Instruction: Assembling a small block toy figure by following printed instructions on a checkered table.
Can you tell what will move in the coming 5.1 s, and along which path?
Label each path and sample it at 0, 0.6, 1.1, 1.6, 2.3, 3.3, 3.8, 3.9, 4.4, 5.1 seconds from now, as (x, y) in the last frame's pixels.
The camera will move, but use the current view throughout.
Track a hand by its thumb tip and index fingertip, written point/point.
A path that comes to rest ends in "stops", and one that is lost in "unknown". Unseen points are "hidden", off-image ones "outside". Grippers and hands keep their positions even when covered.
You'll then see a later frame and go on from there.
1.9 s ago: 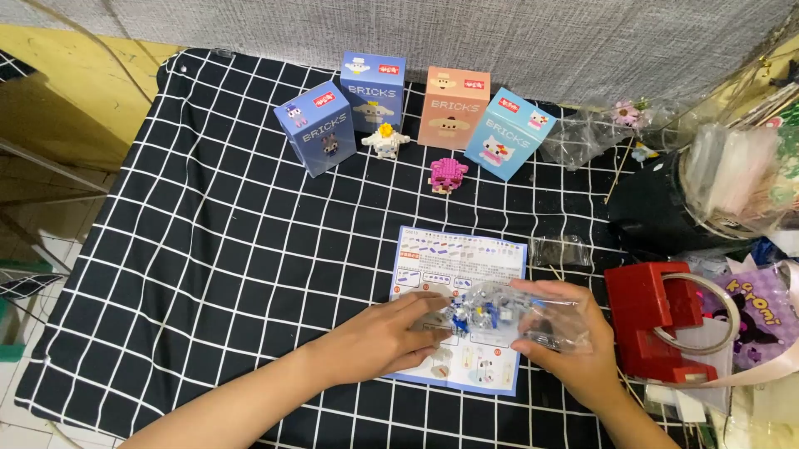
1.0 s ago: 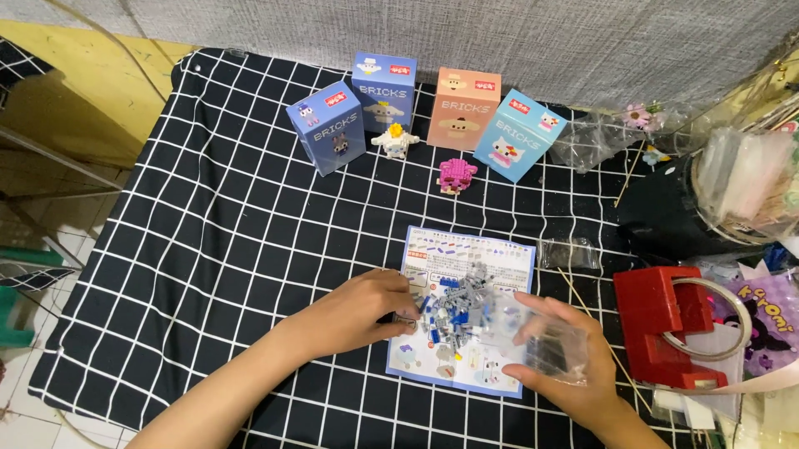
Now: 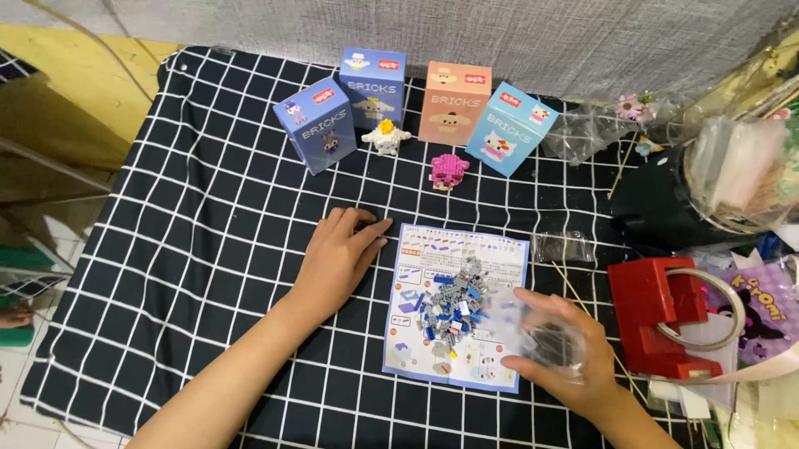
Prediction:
clear plastic brick bag: (534, 332) (556, 293) (595, 232) (577, 231) (577, 231) (619, 124) stops
left hand: (382, 242)/(389, 217) (429, 296)/(430, 285) (431, 371)/(446, 266) (429, 373)/(451, 257) (426, 360)/(440, 243) (433, 365)/(448, 269) (428, 373)/(440, 255) (424, 382)/(430, 247) (423, 390)/(408, 243) (422, 386)/(400, 247)
right hand: (509, 362)/(557, 296) (569, 307)/(590, 240) (642, 261)/(590, 242) (627, 262)/(573, 248) (579, 276)/(605, 248) (584, 136)/(590, 132) (592, 185)/(570, 159) (523, 261)/(503, 224) (410, 362)/(413, 278) (416, 291)/(404, 270)

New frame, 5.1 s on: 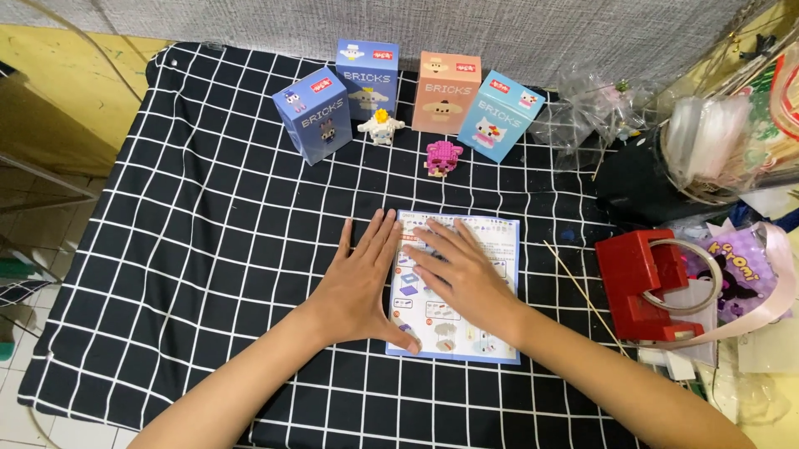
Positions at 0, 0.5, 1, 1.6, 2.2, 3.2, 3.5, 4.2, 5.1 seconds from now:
printed instruction sheet: (454, 287) (454, 287) (455, 287) (453, 295) (451, 308) (458, 311) stops
left hand: (427, 360)/(399, 230) (427, 358)/(399, 231) (425, 358)/(399, 231) (423, 367)/(413, 242) (413, 379)/(412, 253) (416, 387)/(419, 256) (415, 387)/(419, 256) (423, 380)/(422, 249) (397, 358)/(412, 234)
right hand: (416, 272)/(404, 253) (424, 242)/(415, 225) (433, 223)/(423, 213) (433, 219)/(425, 211) (429, 218)/(419, 205) (510, 283)/(498, 261) (480, 265)/(466, 253) (482, 228)/(475, 217) (474, 231)/(470, 216)

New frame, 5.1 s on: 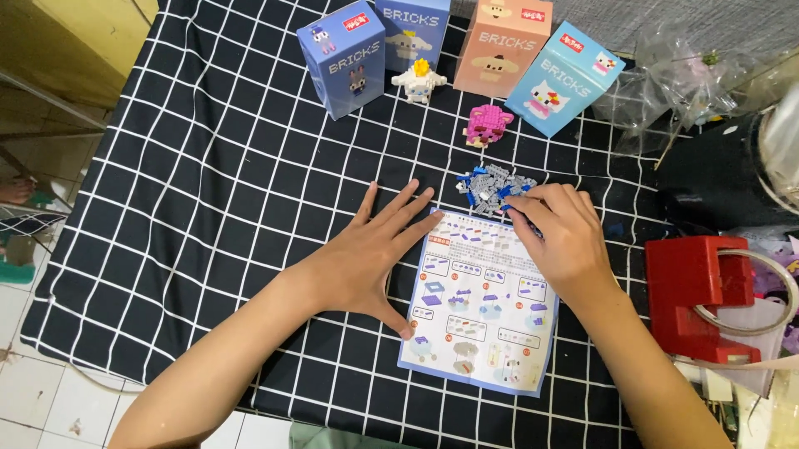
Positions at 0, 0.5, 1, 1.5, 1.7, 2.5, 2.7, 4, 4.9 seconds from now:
long blue brick: hidden hidden hidden (513, 205) (521, 209) (461, 261) stops
right hand: (512, 215)/(509, 197) (515, 214)/(516, 199) (518, 213)/(511, 195) (518, 217)/(509, 203) (520, 217)/(518, 202) (515, 219)/(515, 201) (504, 203)/(504, 184) (530, 197)/(526, 183) (547, 218)/(544, 210)

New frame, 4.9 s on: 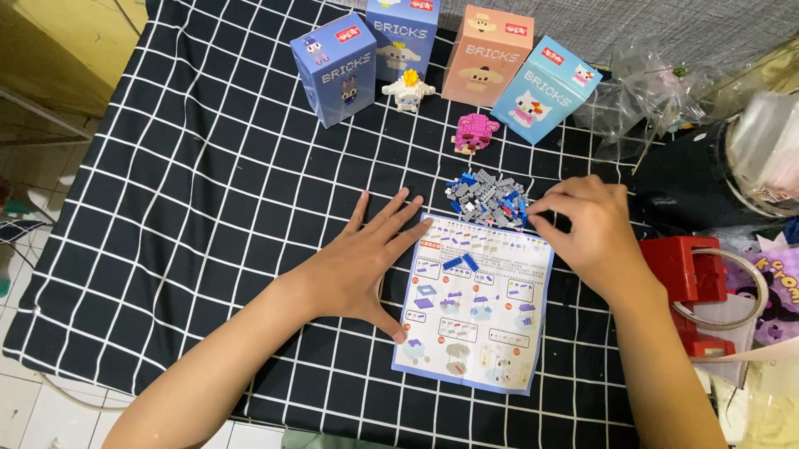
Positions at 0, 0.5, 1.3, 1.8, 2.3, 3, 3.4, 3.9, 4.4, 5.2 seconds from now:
small gray brick: hidden hidden hidden hidden hidden (533, 196) (521, 210) (521, 195) (513, 192) hidden
left hand: (405, 349)/(433, 220) (403, 348)/(432, 220) (404, 348)/(432, 218) (404, 349)/(432, 219) (404, 348)/(433, 218) (404, 348)/(433, 219) (452, 248)/(461, 219) (527, 209)/(533, 186) (492, 198)/(503, 172) (447, 184)/(449, 180)
right hand: (533, 221)/(530, 213) (531, 217)/(514, 194) (518, 216)/(486, 190) (511, 219)/(488, 197) (507, 216)/(503, 211) (532, 205)/(533, 193) (518, 214)/(514, 202) (521, 208)/(525, 195) (525, 202)/(516, 188) (517, 233)/(503, 225)

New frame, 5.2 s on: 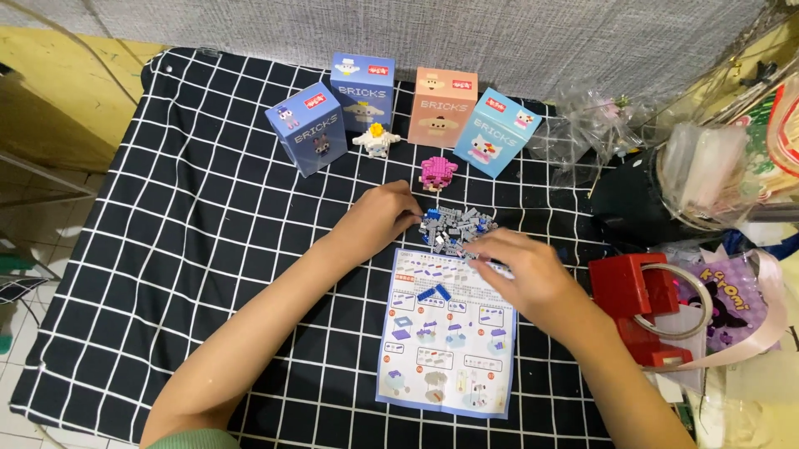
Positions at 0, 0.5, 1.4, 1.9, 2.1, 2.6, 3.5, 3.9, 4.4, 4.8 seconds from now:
long blue brick: (426, 294) (426, 294) (426, 294) (420, 286) (417, 281) stops
long blue brick: (443, 292) (443, 293) (444, 287) (445, 277) (436, 278) (421, 284) (418, 299) (417, 297) (416, 289) (415, 289)
left hand: (415, 220)/(417, 217) (416, 267)/(411, 263) (418, 308)/(413, 276) (412, 291)/(413, 278) (410, 286)/(410, 276) (410, 297)/(413, 276) (406, 277)/(413, 275) (407, 275)/(414, 272) (401, 268)/(415, 263) (403, 271)/(415, 263)
right hand: (476, 263)/(463, 256) (439, 309)/(435, 278) (450, 292)/(441, 274) (450, 284)/(445, 272) (441, 282)/(435, 272) (424, 294)/(417, 284) (425, 305)/(427, 304) (428, 303)/(430, 295) (426, 313)/(413, 297) (426, 310)/(418, 302)

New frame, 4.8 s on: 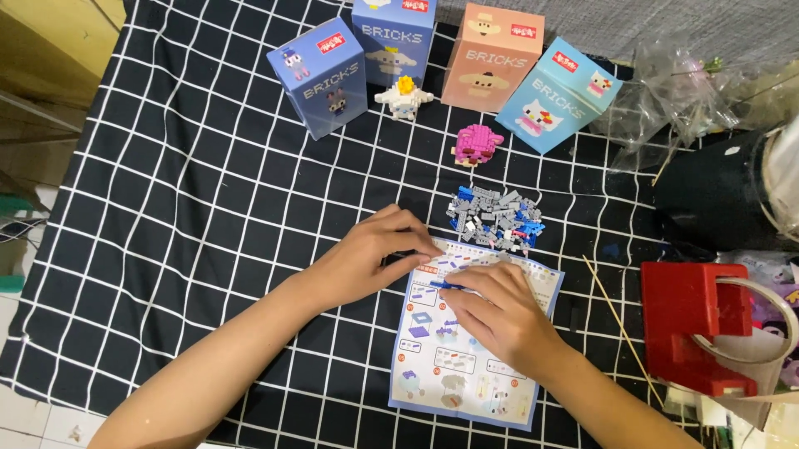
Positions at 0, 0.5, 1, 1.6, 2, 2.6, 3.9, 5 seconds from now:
left hand: (428, 264)/(444, 255) (435, 268)/(435, 261) (432, 263)/(436, 256) (422, 254)/(434, 251) (425, 253)/(432, 251) (425, 255)/(433, 251) (422, 254)/(432, 251) (431, 255)/(447, 228)
right hand: (450, 308)/(442, 299) (524, 245)/(505, 247) (517, 251)/(517, 249) (510, 249)/(509, 247) (511, 244)/(513, 232) (526, 234)/(517, 223) (521, 236)/(514, 229) (508, 245)/(513, 223)

